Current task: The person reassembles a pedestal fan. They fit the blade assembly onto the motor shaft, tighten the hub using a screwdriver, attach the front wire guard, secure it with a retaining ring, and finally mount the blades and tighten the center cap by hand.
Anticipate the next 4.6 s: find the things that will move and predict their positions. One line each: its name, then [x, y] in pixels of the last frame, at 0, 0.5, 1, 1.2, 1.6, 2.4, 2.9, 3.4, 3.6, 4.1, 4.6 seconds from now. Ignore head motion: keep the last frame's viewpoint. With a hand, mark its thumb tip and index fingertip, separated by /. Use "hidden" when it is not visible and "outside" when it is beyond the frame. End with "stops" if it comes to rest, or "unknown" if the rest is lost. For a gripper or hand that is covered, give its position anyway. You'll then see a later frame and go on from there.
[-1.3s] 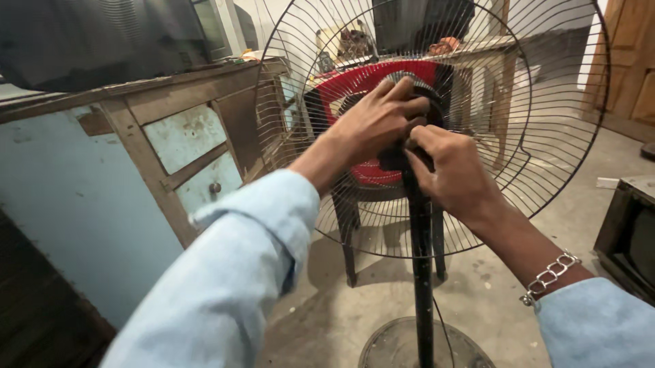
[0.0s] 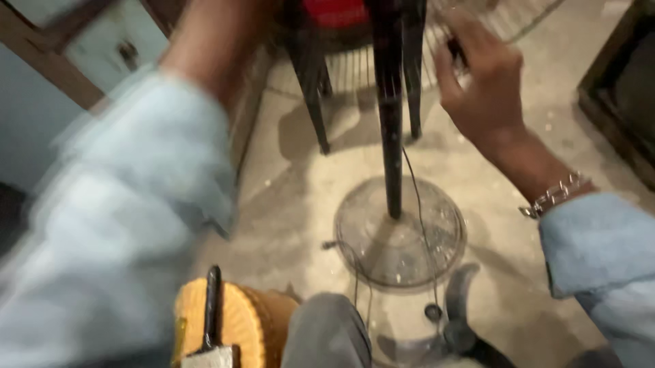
black three-blade fan propeller: [461, 336] [465, 351] [485, 340] [516, 286] [586, 180] outside outside outside outside outside outside
right hand: [446, 57]/[445, 40] [471, 367]/[473, 313] [495, 367]/[493, 324] [540, 311]/[526, 272] [604, 210]/[589, 152] [591, 169]/[551, 110] outside outside outside outside outside

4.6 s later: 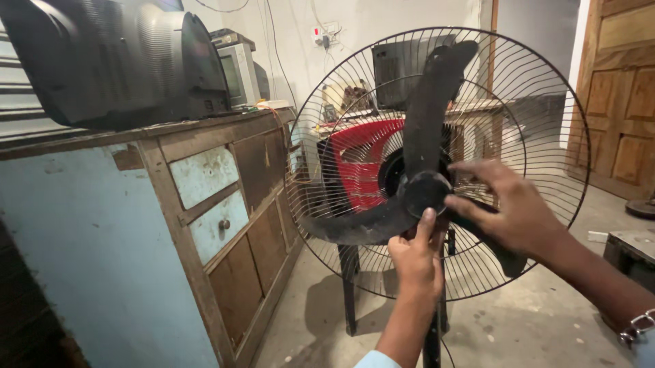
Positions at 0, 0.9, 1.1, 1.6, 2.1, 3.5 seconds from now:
black three-blade fan propeller: [427, 195] [419, 189] [418, 188] [413, 196] stops
small black center cap: outside outside outside outside outside [481, 277]
left hand: [429, 214]/[420, 205] [422, 198]/[419, 187] [419, 197]/[418, 185] outside outside [483, 312]/[470, 270]
right hand: [451, 205]/[451, 165] [453, 201]/[451, 184] [456, 202]/[450, 179] outside outside [473, 303]/[480, 279]

